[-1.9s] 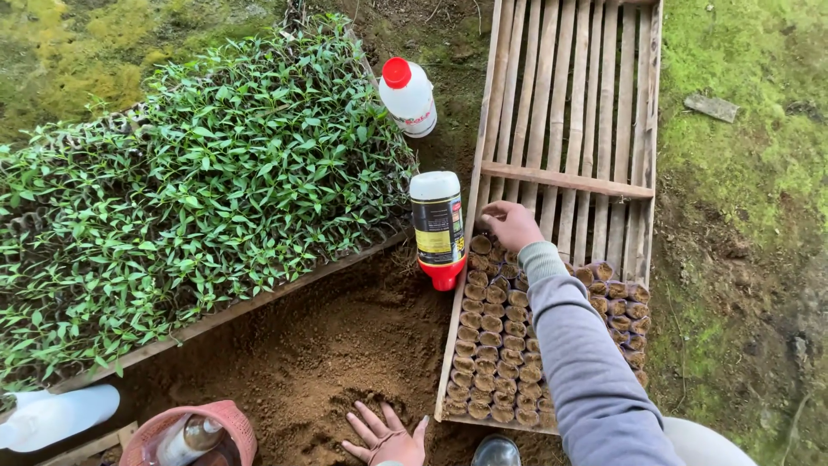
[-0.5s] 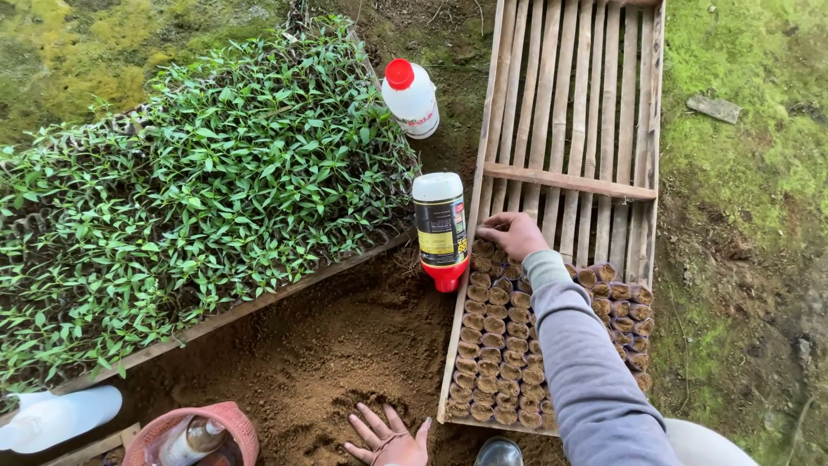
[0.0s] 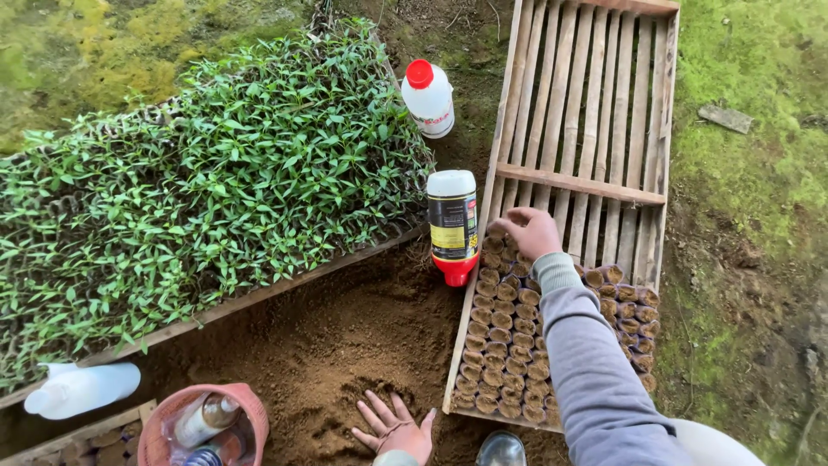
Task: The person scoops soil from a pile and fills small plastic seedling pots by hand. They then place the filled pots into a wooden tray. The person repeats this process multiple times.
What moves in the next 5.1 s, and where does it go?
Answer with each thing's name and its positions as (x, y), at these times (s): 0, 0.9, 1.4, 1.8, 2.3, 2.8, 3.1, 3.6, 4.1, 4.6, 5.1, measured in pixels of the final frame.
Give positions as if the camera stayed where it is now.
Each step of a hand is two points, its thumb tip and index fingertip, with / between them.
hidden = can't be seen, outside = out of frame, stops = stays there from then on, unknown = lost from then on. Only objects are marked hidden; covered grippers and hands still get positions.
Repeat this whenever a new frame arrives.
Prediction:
left hand: (432, 410)/(390, 396) (347, 464)/outside (352, 418)/(354, 402) (327, 423)/(329, 425) (350, 397)/(339, 395) (334, 401)/(332, 396) (322, 436)/(301, 442) (344, 406)/(359, 402) outside (368, 434)/(362, 436) outside
right hand: (495, 223)/(506, 214) (406, 425)/(432, 399) (374, 400)/(398, 387) (389, 382)/(391, 373) (364, 383)/(383, 363) (346, 407)/(350, 388) (403, 388)/(415, 371) (377, 396)/(385, 383) (435, 411)/(454, 393) (387, 434)/(394, 427) outside

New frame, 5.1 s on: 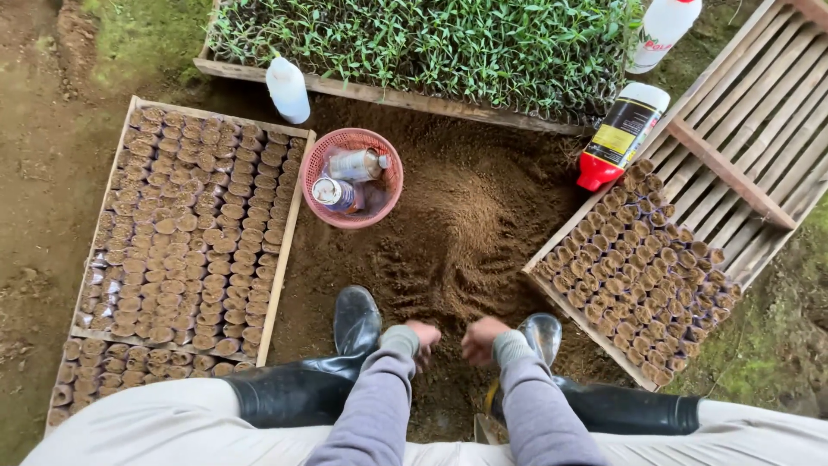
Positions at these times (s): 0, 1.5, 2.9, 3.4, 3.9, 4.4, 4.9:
small clear plastic seedling pot: hidden hidden hidden hidden hidden (380, 208) (426, 207)
left hand: (436, 345)/(431, 357) (416, 289)/(388, 283) (411, 238)/(405, 233) (385, 210)/(369, 215) (421, 223)/(387, 204) (400, 220)/(391, 208) (425, 210)/(415, 200)
right hand: (466, 332)/(462, 347) (494, 311)/(493, 330) (460, 244)/(459, 256) (463, 239)/(485, 214) (476, 228)/(477, 219) (475, 219)/(477, 214) (465, 213)/(456, 210)

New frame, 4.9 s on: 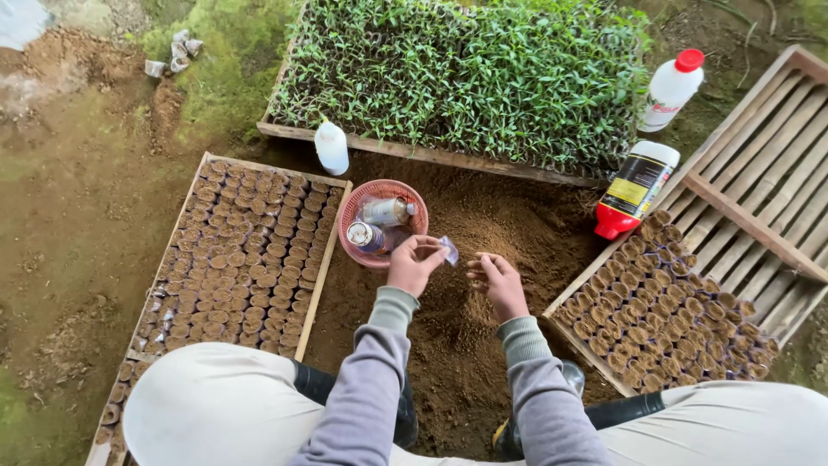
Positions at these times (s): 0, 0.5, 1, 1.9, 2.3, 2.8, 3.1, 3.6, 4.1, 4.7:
small clear plastic seedling pot: (448, 250) (472, 278) (479, 281) (482, 283) (480, 283) (470, 285) (459, 280) (456, 270) (468, 277) (474, 273)
left hand: (447, 252)/(438, 243) (466, 282)/(462, 268) (472, 294)/(474, 288) (474, 305)/(484, 291) (473, 311)/(484, 292) (474, 332)/(479, 300) (465, 326)/(465, 291) (459, 310)/(462, 278) (467, 310)/(470, 281) (472, 291)/(475, 283)
right hand: (484, 256)/(476, 253) (482, 269)/(486, 259) (492, 267)/(496, 255) (489, 269)/(493, 259) (485, 273)/(488, 260) (477, 277)/(482, 267) (480, 285)/(489, 277) (470, 296)/(467, 276) (488, 268)/(490, 256) (485, 267)/(480, 253)

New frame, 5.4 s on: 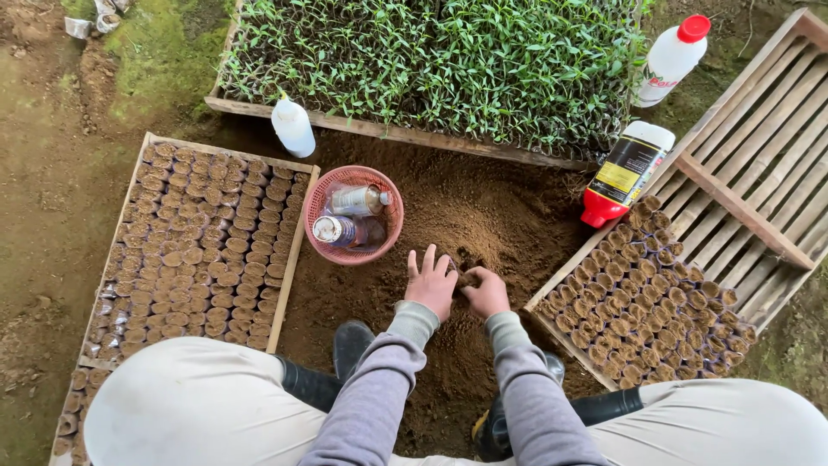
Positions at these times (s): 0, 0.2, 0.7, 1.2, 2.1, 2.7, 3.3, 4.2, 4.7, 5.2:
left hand: (447, 299)/(451, 276) (447, 297)/(450, 278) (448, 297)/(457, 279) (447, 288)/(452, 277) (442, 290)/(447, 281) (449, 283)/(453, 279) (445, 284)/(449, 281) (457, 321)/(448, 277) (458, 318)/(448, 278) (436, 297)/(440, 271)
right hand: (465, 289)/(463, 275) (464, 276)/(468, 261) (464, 275)/(450, 258) (467, 289)/(453, 267) (461, 272)/(463, 260) (465, 273)/(451, 262) (470, 284)/(464, 258) (461, 280)/(461, 268) (464, 275)/(450, 263) (448, 273)/(447, 263)

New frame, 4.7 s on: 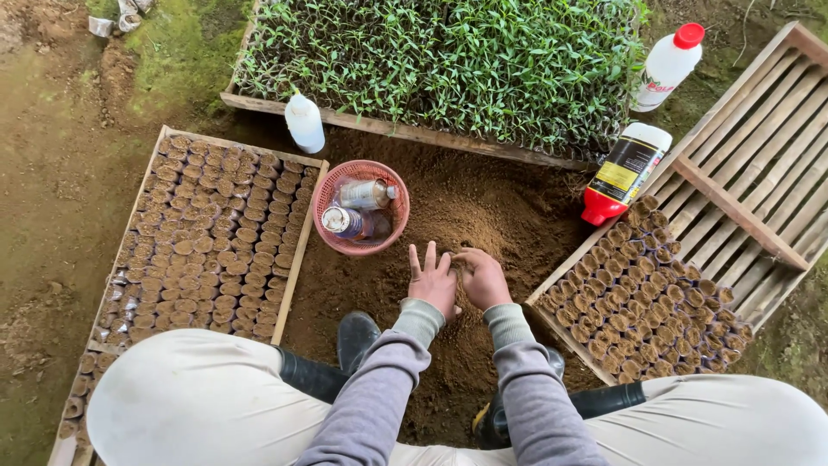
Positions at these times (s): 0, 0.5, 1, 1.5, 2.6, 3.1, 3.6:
small clear plastic seedling pot: (454, 265) (443, 275) (450, 273) (452, 279) (450, 277) (449, 281) (444, 275)
left hand: (460, 310)/(451, 271) (438, 290)/(443, 266) (444, 244)/(463, 258) (445, 247)/(465, 263) (445, 246)/(468, 261) (443, 245)/(463, 261) (432, 242)/(452, 267)
right hand: (467, 269)/(452, 258) (450, 268)/(450, 259) (459, 282)/(455, 268) (458, 284)/(455, 276) (453, 282)/(453, 277) (449, 292)/(450, 277) (445, 295)/(442, 273)

